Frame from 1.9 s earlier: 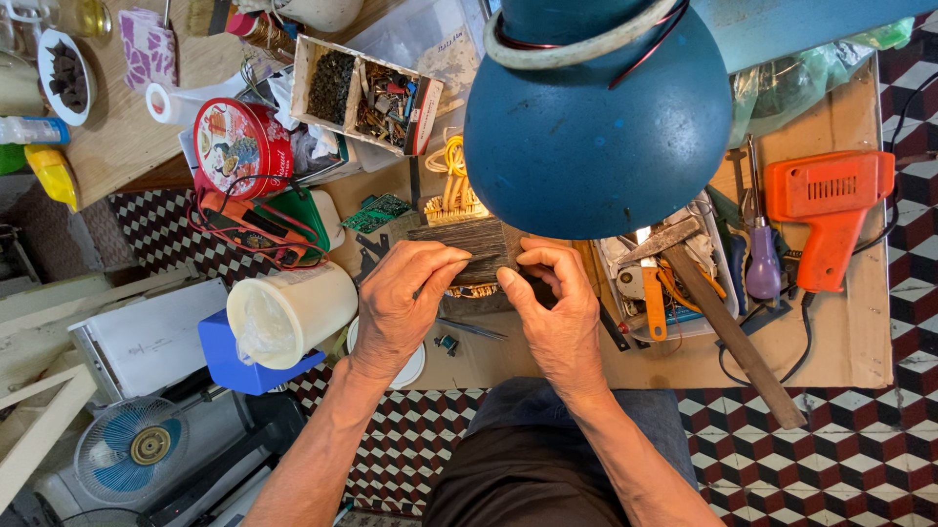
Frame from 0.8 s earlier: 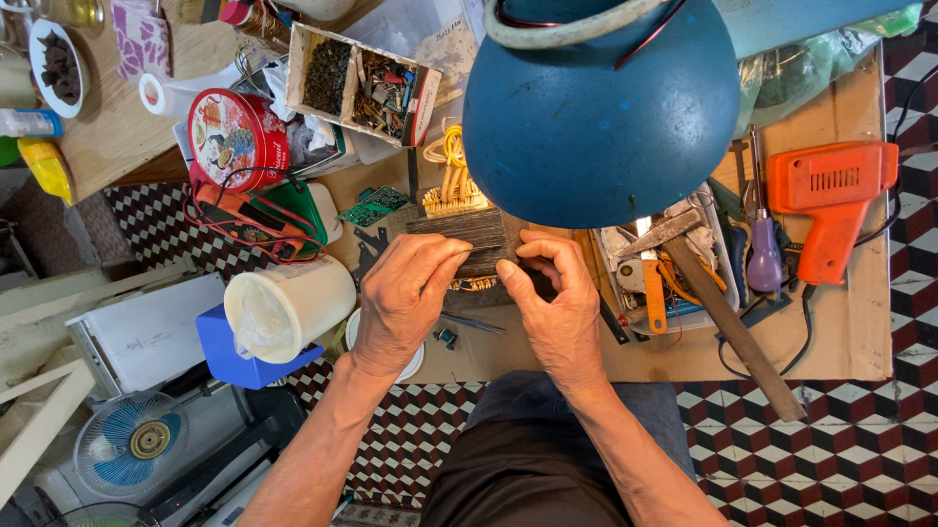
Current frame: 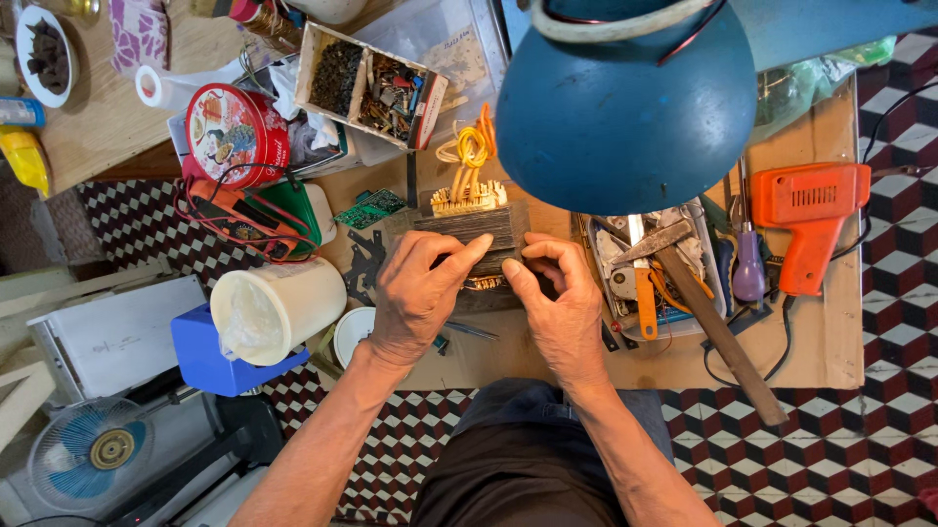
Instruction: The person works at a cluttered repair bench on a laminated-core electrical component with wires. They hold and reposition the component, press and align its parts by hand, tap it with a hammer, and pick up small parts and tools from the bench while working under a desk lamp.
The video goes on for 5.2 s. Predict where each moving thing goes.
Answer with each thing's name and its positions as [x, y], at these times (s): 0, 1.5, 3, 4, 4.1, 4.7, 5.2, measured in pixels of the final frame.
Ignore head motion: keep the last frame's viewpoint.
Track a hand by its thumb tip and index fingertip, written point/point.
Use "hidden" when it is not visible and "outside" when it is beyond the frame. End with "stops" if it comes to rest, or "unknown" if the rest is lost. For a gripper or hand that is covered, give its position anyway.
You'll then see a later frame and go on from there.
laminated-core transformer with yellow wires: [467, 239] [476, 234] [451, 255] [474, 232] [480, 228] [467, 239] [468, 242]
hammer with wooden handle: [706, 315] [706, 315] [512, 289] [437, 321] [447, 323] [442, 320] [692, 326]
left hand: [469, 264]/[484, 238] [442, 242]/[433, 202] [395, 268]/[422, 217] [375, 255]/[433, 255] [391, 253]/[452, 261] [387, 258]/[441, 261] [417, 311]/[439, 279]
right hand: [509, 268]/[521, 254] [524, 228]/[529, 206] [492, 325]/[492, 269] [499, 276]/[494, 226] [509, 273]/[500, 227] [506, 288]/[485, 236] [658, 344]/[694, 315]

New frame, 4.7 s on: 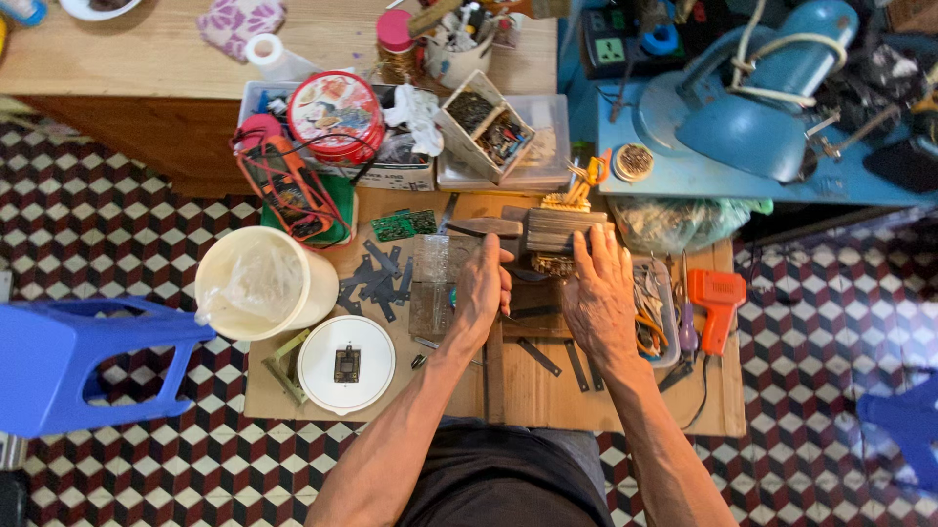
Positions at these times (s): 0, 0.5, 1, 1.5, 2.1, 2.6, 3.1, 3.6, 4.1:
hammer with wooden handle: [492, 310] [662, 358] [679, 365] stops
thin dark metal lamination strip: [539, 357] [539, 357] [533, 350] [541, 360] [538, 308] [536, 257] stops
left hand: [490, 233]/[511, 258] [534, 266]/[536, 256] [469, 334]/[463, 321] [577, 280]/[579, 259] [558, 247]/[562, 233] stops
right hand: [574, 280]/[580, 233] [649, 361]/[671, 343] [538, 357]/[553, 334] [561, 365]/[566, 355] [623, 265]/[624, 257] [579, 257]/[589, 248] stops

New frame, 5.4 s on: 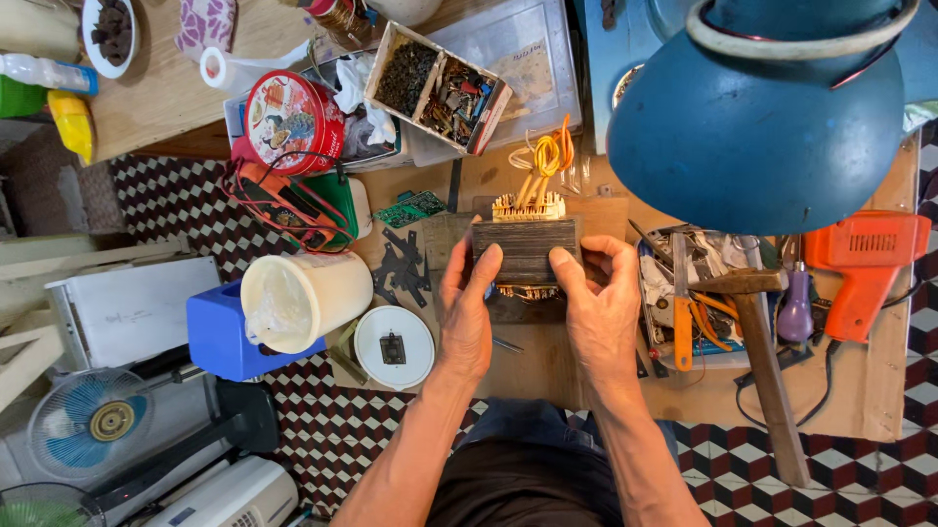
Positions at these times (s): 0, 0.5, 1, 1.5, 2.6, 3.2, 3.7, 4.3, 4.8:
laminated-core transformer with yellow wires: [525, 250] [530, 243] [527, 243] [526, 245] [524, 246] [525, 253] [533, 266] stops
thin dark metal lamination strip: [626, 347] [626, 347] [626, 354] [607, 384] [528, 263] [531, 261] [535, 264] hidden hidden
left hand: [492, 252]/[487, 221] [497, 251]/[487, 214] [496, 253]/[490, 213] [497, 254]/[471, 216] [516, 268]/[520, 253] [515, 268]/[519, 253] [516, 267]/[525, 250] [518, 271]/[536, 249] [513, 270]/[534, 248]
right hand: [560, 255]/[585, 243] [628, 359]/[629, 357] [628, 353]/[656, 343] [605, 398]/[612, 390] [555, 278]/[582, 244] [556, 280]/[577, 249] [554, 281]/[577, 243] stops

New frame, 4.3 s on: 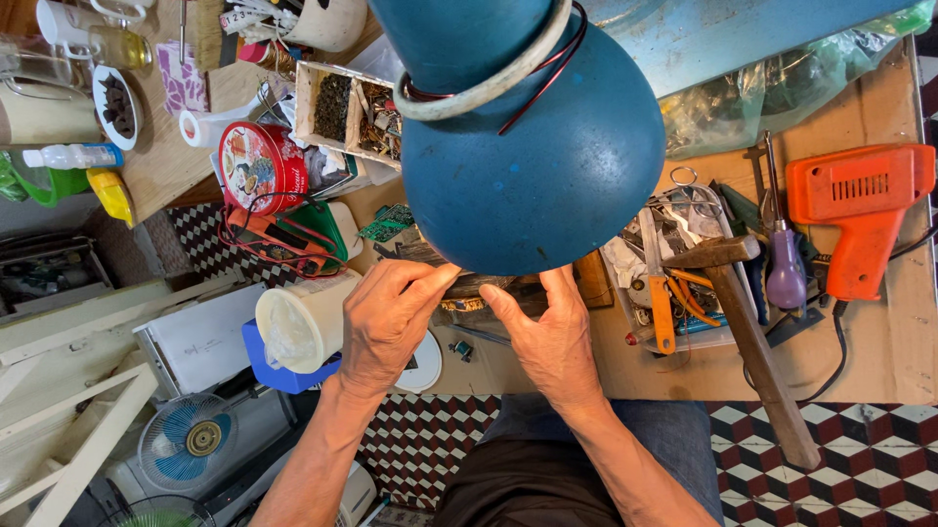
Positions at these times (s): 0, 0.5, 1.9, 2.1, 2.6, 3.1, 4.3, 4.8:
laminated-core transformer with yellow wires: [466, 283] [467, 279] [473, 257] [462, 259] [456, 265] [436, 281] [458, 265] [467, 278]
thin dark metal lamination strip: [640, 334] [640, 334] [640, 334] [640, 334] [627, 331] [556, 349] [469, 267] [462, 270]
left hand: [447, 287]/[453, 266] [445, 286]/[454, 264] [444, 258]/[425, 223] [440, 267]/[430, 224] [432, 270]/[424, 216] [436, 274]/[362, 239] [440, 282]/[442, 267] [440, 278]/[440, 265]
right hand: [483, 290]/[506, 241] [483, 292]/[507, 242] [498, 246]/[517, 218] [588, 287]/[593, 260] [597, 340]/[642, 325] [546, 395]/[548, 381] [481, 287]/[510, 246] [482, 290]/[508, 250]

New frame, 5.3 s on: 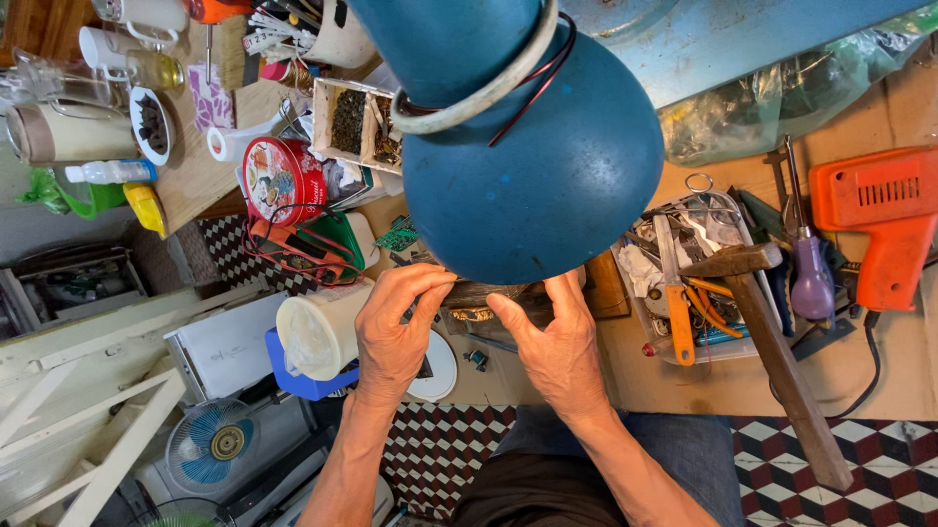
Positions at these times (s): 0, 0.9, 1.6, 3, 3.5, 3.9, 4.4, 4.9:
laminated-core transformer with yellow wires: [475, 293] [463, 275] [463, 275] [466, 268] [475, 265] [475, 268] [468, 273] [468, 273]
hammer with wooden handle: [772, 351] [772, 351] [743, 385] [481, 334] [526, 329] [526, 321] [464, 337] [527, 412]
thin dark metal lamination strip: [440, 274] [389, 267] [406, 312] [403, 318] [408, 312] [407, 314] [389, 333] [395, 314]
left hand: [446, 286]/[447, 273] [390, 291]/[388, 283] [431, 304]/[443, 278] [440, 299]/[455, 254] [444, 292]/[463, 252] [443, 287]/[461, 251] [418, 302]/[432, 270] [415, 291]/[429, 282]
right hand: [491, 300]/[513, 252] [588, 302]/[614, 262] [699, 327]/[738, 284] [465, 314]/[470, 283] [504, 308]/[519, 275] [511, 310]/[523, 280] [449, 329]/[460, 293] [491, 382]/[509, 336]

